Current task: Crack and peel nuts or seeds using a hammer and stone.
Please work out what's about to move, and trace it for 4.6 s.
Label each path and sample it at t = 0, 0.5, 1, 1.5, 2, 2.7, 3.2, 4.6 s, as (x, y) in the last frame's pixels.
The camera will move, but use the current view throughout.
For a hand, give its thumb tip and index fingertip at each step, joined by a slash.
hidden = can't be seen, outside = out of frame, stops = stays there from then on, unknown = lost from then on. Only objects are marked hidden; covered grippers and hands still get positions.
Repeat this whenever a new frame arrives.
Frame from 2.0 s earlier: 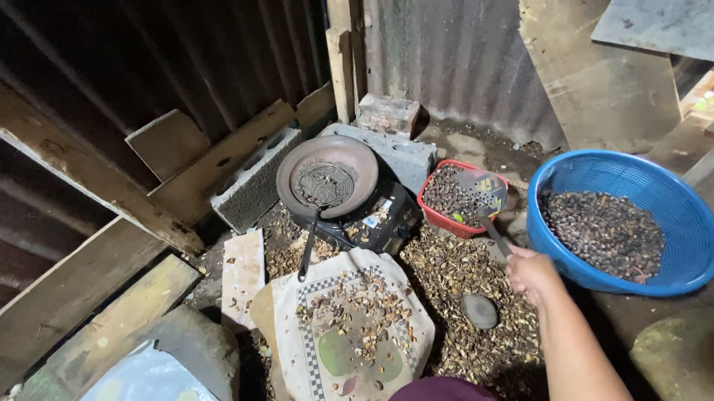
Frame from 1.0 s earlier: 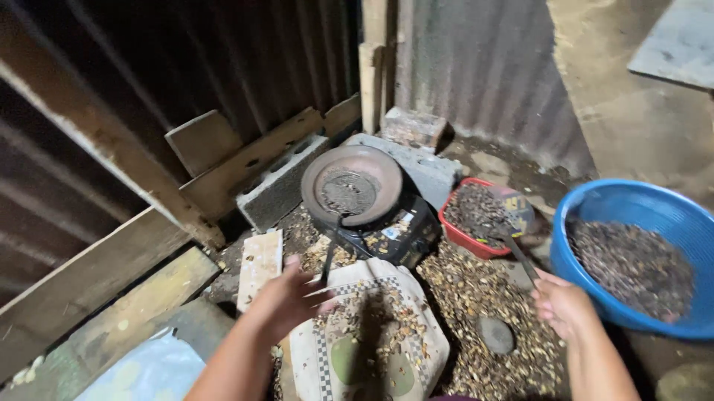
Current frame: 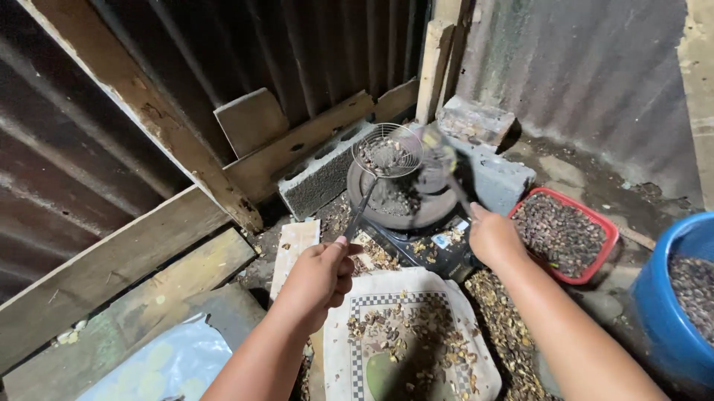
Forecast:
perforated metal skimmer with wooden handle: (446, 173) (428, 177) (417, 186) (482, 170) (580, 229) stops
long-handled wire strainer: (377, 175) (371, 172) (369, 174) (377, 189) (406, 213) (416, 196) (418, 200) (418, 205)
canvas bag with APPLES print: (404, 340) (404, 340) (404, 340) (404, 340) (404, 340) (404, 340) (411, 359) (412, 342)
left hand: (340, 238)/(360, 252) (327, 236)/(346, 250) (323, 237)/(342, 251) (346, 255)/(366, 269) (424, 304)/(429, 305) (328, 355)/(301, 341) (340, 379)/(321, 383) (349, 278)/(346, 271)
right hand: (478, 226)/(475, 210) (460, 230)/(457, 212) (455, 236)/(449, 216) (503, 241)/(505, 220) (492, 271)/(480, 268) (476, 254)/(467, 244) (480, 250)/(476, 234) outside/(419, 400)

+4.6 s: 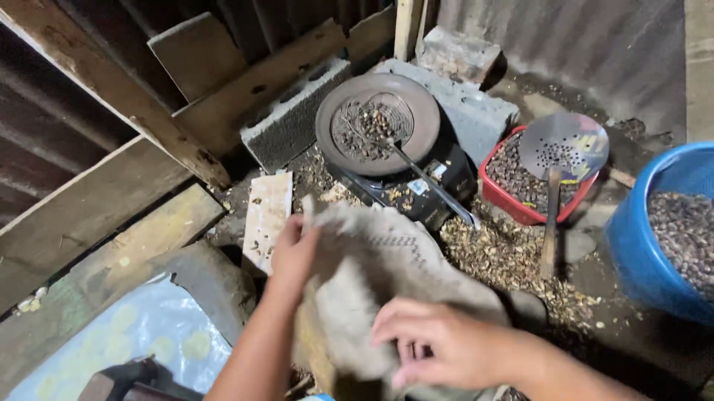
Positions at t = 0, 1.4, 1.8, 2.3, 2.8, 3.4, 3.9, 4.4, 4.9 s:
smooth gray stone: (527, 307) hidden hidden hidden (524, 302) (401, 292) (399, 281) (369, 266) (343, 282)
handful of roasted seeds: (374, 121) (360, 130) (359, 144) (349, 212) (338, 293) (329, 289) (327, 292) (327, 284) hidden
left hand: (316, 232)/(315, 224) (353, 293)/(350, 297) (313, 225)/(342, 223) (363, 292)/(361, 281) (357, 299)/(356, 294) (352, 300)/(346, 283) (351, 298)/(349, 287) (353, 290)/(350, 288) (348, 296)/(337, 278)
right hand: (400, 382)/(380, 350) (370, 137)/(379, 129) (375, 148)/(374, 149) (499, 304)/(498, 287) (524, 317)/(521, 291) (401, 310)/(395, 273) (400, 291)/(398, 268) (371, 275)/(369, 254) (352, 293)/(345, 275)

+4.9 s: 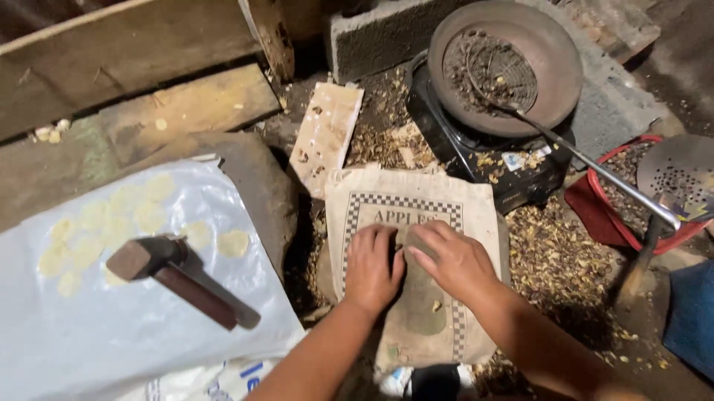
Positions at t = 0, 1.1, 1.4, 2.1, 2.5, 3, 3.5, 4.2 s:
smooth gray stone: (419, 243) (422, 244) (419, 232) (414, 233) (417, 240) (415, 230) (407, 233) (389, 238)
handful of roasted seeds: hidden (400, 246) (389, 241) (383, 242) (395, 246) (385, 243) (379, 243) (367, 248)
left hand: (402, 253)/(395, 230) (401, 246)/(395, 241) (387, 254)/(384, 236) (380, 250)/(381, 230) (394, 246)/(388, 241) (380, 247)/(381, 236) (378, 252)/(377, 233) (367, 256)/(360, 236)
right hand: (415, 254)/(413, 232) (419, 252)/(413, 231) (410, 240)/(410, 217) (405, 242)/(404, 220) (411, 248)/(406, 228) (406, 236)/(408, 215) (400, 238)/(400, 217) (385, 245)/(386, 219)

